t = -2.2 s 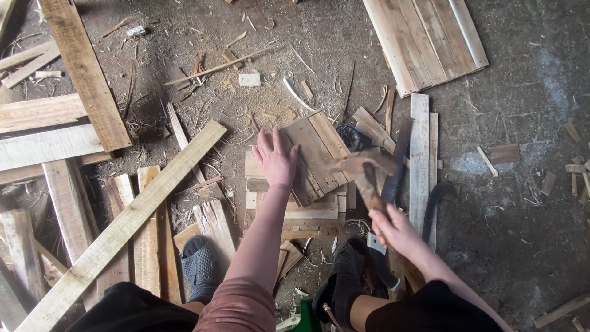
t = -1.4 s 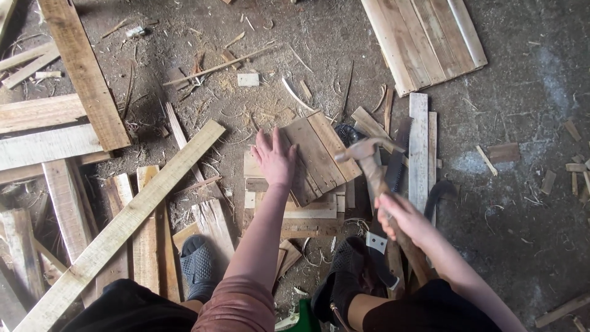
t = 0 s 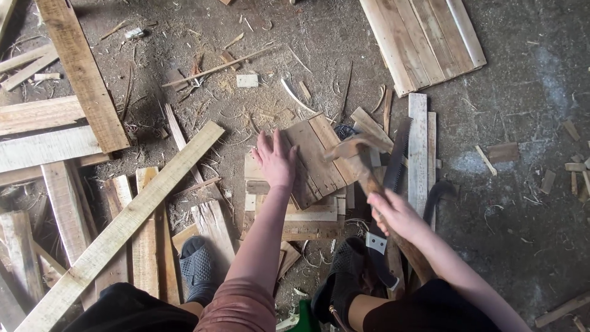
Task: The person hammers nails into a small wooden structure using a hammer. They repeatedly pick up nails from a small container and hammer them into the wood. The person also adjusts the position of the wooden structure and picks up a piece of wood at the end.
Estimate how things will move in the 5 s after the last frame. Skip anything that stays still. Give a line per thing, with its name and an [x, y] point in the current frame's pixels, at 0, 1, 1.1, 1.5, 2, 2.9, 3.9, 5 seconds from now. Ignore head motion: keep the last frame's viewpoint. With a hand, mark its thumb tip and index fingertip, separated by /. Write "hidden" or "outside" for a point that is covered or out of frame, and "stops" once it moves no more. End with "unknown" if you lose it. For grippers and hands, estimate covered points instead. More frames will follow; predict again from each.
claw hammer with wooden handle: [373, 187] [365, 209] [375, 197] [363, 213] [362, 218] [397, 211] [361, 187] [352, 202]
left hand: [297, 148]/[276, 129] [299, 147]/[279, 128] [299, 147]/[278, 128] [299, 147]/[280, 129] [300, 148]/[281, 129] [302, 147]/[284, 128] [304, 142]/[292, 134] [306, 137]/[295, 136]
right hand: [374, 194]/[370, 202] [366, 215]/[371, 212] [374, 204]/[371, 203] [366, 221]/[360, 215] [367, 227]/[364, 222] [391, 224]/[390, 221] [381, 208]/[362, 184] [352, 220]/[338, 183]

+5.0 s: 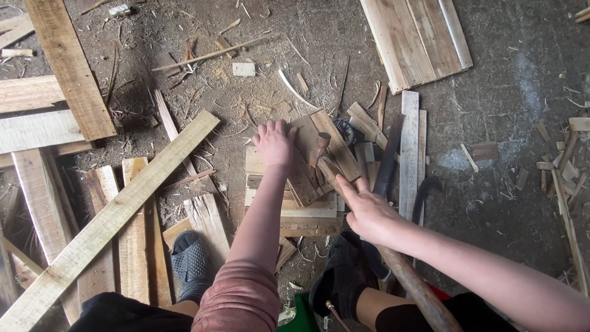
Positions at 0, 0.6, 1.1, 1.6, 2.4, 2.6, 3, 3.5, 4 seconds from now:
claw hammer with wooden handle: [355, 199] [359, 203] [357, 208] [378, 208] [398, 207] [404, 205] [389, 203] [383, 196] [378, 205]
left hand: [296, 130]/[285, 128] [295, 128]/[282, 130] [302, 131]/[283, 129] [301, 130]/[281, 128] [307, 135]/[304, 125] [314, 172]/[319, 162] [321, 179]/[322, 162] [318, 182]/[321, 164] [317, 169]/[320, 164]
right hand: [356, 218]/[339, 179] [358, 214]/[340, 175] [363, 227]/[343, 188] [378, 217]/[364, 182] [396, 212]/[381, 183] [400, 208]/[382, 182] [395, 216]/[379, 180] [396, 218]/[385, 183] [378, 226]/[384, 201]

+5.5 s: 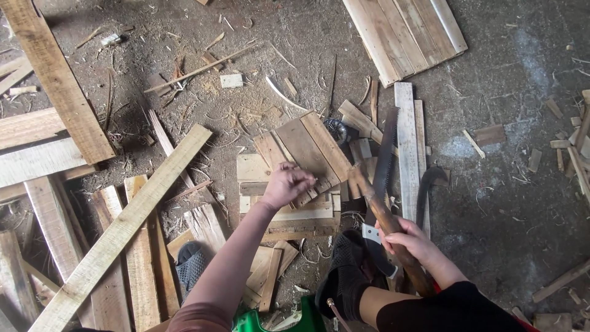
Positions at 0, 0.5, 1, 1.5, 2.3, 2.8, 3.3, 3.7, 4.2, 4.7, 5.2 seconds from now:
claw hammer with wooden handle: [384, 219] [376, 224] [375, 214] [379, 225] [374, 223] [370, 224] [364, 223] [359, 222] [360, 219] [357, 220] [377, 209]
left hand: [310, 185]/[312, 183] [283, 152]/[281, 149] [285, 151]/[282, 151] [298, 168]/[298, 167] [311, 192]/[312, 189] stops
right hand: [383, 237]/[383, 238] [376, 237]/[369, 221] [366, 222]/[373, 236] [368, 234]/[377, 245] [366, 229]/[371, 238] [365, 233]/[366, 232] [358, 233]/[359, 222] [353, 232]/[356, 219] [353, 229]/[358, 217] [351, 230]/[357, 217] [373, 218]/[375, 214]

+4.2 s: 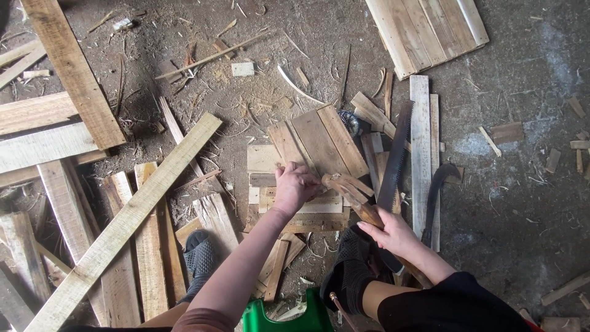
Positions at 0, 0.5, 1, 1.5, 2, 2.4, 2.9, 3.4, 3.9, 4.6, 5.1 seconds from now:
claw hammer with wooden handle: [370, 216] [367, 217] [388, 206] [386, 189] [363, 215] [356, 227] [355, 238] [349, 237] [357, 231] [363, 230] [343, 230]
small square wooden slat panel: [317, 150] [318, 149] [317, 150] [315, 148] [316, 145] [316, 143] [315, 147] [316, 144] [314, 146] [315, 138] [322, 140]
left hand: [320, 190]/[320, 185] [321, 191]/[320, 185] [321, 190]/[319, 185] [317, 193]/[313, 172] [315, 189]/[316, 174] [316, 189]/[316, 176] [316, 190]/[316, 177] [315, 190]/[317, 177] [316, 190]/[318, 176] [300, 174]/[295, 162] [302, 175]/[300, 163]
right hand: [363, 226]/[367, 213] [360, 226]/[366, 214] [383, 215]/[385, 211] [370, 184]/[372, 199] [353, 202]/[349, 210] [346, 211]/[341, 216] [344, 219]/[340, 227] [342, 218]/[338, 225] [347, 252]/[346, 228] [353, 244]/[352, 237] [345, 241]/[333, 236]

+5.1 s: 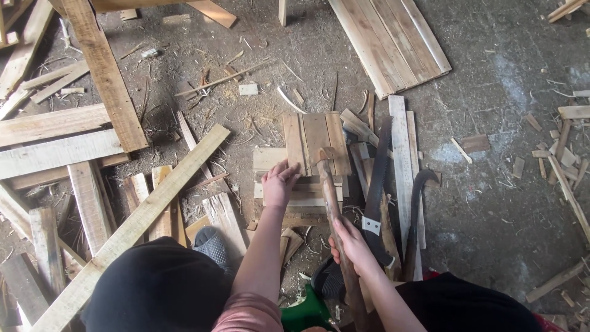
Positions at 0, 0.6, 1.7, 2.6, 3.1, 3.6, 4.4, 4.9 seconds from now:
claw hammer with wooden handle: [336, 214] [338, 219] [351, 208] [347, 214] [347, 222] [348, 215] [336, 219] [337, 219]
small square wooden slat panel: [315, 145] [315, 145] [315, 143] [316, 143] [316, 148] [305, 129] [276, 155] [279, 157]
left hand: [300, 175]/[297, 166] [301, 175]/[298, 166] [303, 174]/[298, 164] [301, 165]/[296, 163] [298, 136]/[284, 120] [279, 122]/[277, 123] [298, 180]/[286, 161] [297, 178]/[294, 166]
right hand: [337, 221]/[327, 220] [340, 223]/[330, 222] [350, 224]/[341, 214] [348, 224]/[338, 221] [351, 229]/[340, 228] [348, 229]/[341, 223] [337, 229]/[329, 232] [336, 226]/[332, 222]

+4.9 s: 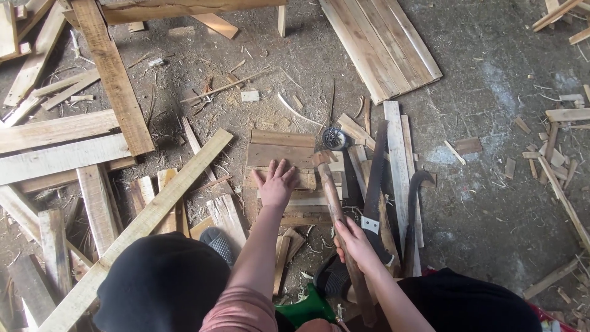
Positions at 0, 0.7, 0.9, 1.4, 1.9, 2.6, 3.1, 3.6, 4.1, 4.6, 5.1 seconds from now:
claw hammer with wooden handle: [338, 216] [352, 203] [345, 208] [365, 186] [335, 197] [338, 207] [347, 206] [352, 209] [345, 214] [361, 185] [363, 199]
left hand: [298, 180]/[295, 169] [300, 177]/[295, 168] [301, 177]/[295, 167] [301, 179]/[296, 168] [304, 187]/[296, 168] stops
right hand: [338, 223]/[333, 219] [351, 219]/[341, 209] [343, 222]/[337, 212] [364, 206]/[353, 194] [331, 192]/[331, 192] [335, 207]/[335, 205] [345, 207]/[344, 206] [351, 210]/[350, 208] [344, 212]/[346, 206] [361, 197]/[354, 188] [363, 206]/[358, 198]

